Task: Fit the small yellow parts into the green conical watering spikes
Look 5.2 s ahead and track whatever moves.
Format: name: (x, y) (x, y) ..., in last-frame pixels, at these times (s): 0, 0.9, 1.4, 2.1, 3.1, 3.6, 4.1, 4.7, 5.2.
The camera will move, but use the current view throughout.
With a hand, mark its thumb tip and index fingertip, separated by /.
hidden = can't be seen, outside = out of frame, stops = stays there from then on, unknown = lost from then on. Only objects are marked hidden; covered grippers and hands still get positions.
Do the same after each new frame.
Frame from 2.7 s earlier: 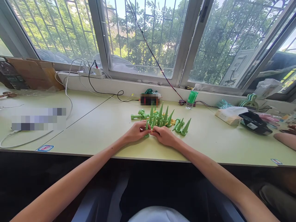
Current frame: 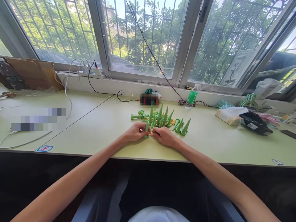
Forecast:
green conical watering spike: (147, 128) (147, 129) (147, 128) (145, 125) (146, 123) stops
left hand: (152, 133)/(150, 134) (151, 132)/(150, 133) (152, 131)/(150, 133) (148, 124)/(146, 125) (146, 125)/(146, 125) (148, 126)/(148, 123) (145, 125)/(146, 121) (137, 118)/(137, 115) (136, 119)/(137, 117)

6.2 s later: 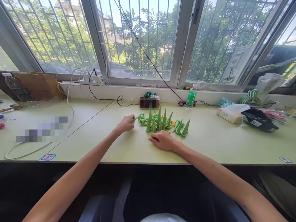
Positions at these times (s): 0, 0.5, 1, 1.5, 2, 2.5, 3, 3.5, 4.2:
green conical watering spike: (136, 119) (141, 119) hidden hidden hidden hidden (137, 115) (150, 127) (159, 131)
left hand: (132, 123)/(134, 123) (142, 123)/(142, 125) (145, 124)/(145, 126) (144, 124)/(143, 125) (143, 124)/(143, 123) (143, 123)/(143, 123) (139, 116)/(136, 120) (154, 128)/(152, 130) (162, 133)/(162, 134)
right hand: (150, 139)/(156, 143) (150, 139)/(156, 143) (150, 139)/(156, 143) (150, 139)/(155, 143) (150, 139)/(154, 143) (149, 139)/(154, 142) (150, 140)/(154, 143) (157, 138)/(158, 140) (162, 135)/(165, 138)

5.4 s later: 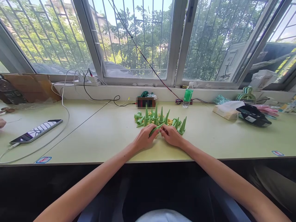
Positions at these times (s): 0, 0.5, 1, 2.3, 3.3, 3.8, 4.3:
left hand: (158, 130)/(157, 133) (158, 132)/(156, 133) (157, 129)/(151, 133) (156, 126)/(148, 135) stops

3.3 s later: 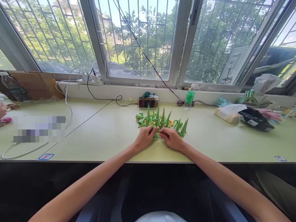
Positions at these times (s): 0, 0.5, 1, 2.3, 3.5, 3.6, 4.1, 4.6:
left hand: (158, 128)/(149, 135) (158, 127)/(148, 135) (158, 127)/(149, 135) (159, 131)/(151, 137) (158, 129)/(150, 135) (159, 132)/(152, 137) (160, 137)/(155, 139) (160, 138)/(158, 139)

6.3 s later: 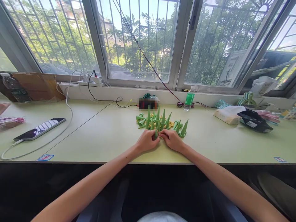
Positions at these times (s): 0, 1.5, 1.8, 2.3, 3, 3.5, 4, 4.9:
left hand: (158, 138)/(157, 140) (159, 135)/(157, 138) (158, 134)/(156, 137) (156, 131)/(156, 134) (158, 134)/(154, 138) (159, 137)/(158, 140) stops
right hand: (161, 134)/(160, 137) (161, 132)/(166, 138) (161, 132)/(165, 138) (160, 135)/(158, 132) (161, 135)/(159, 136) (161, 134)/(162, 139) (162, 130)/(165, 137) (161, 131)/(166, 138)

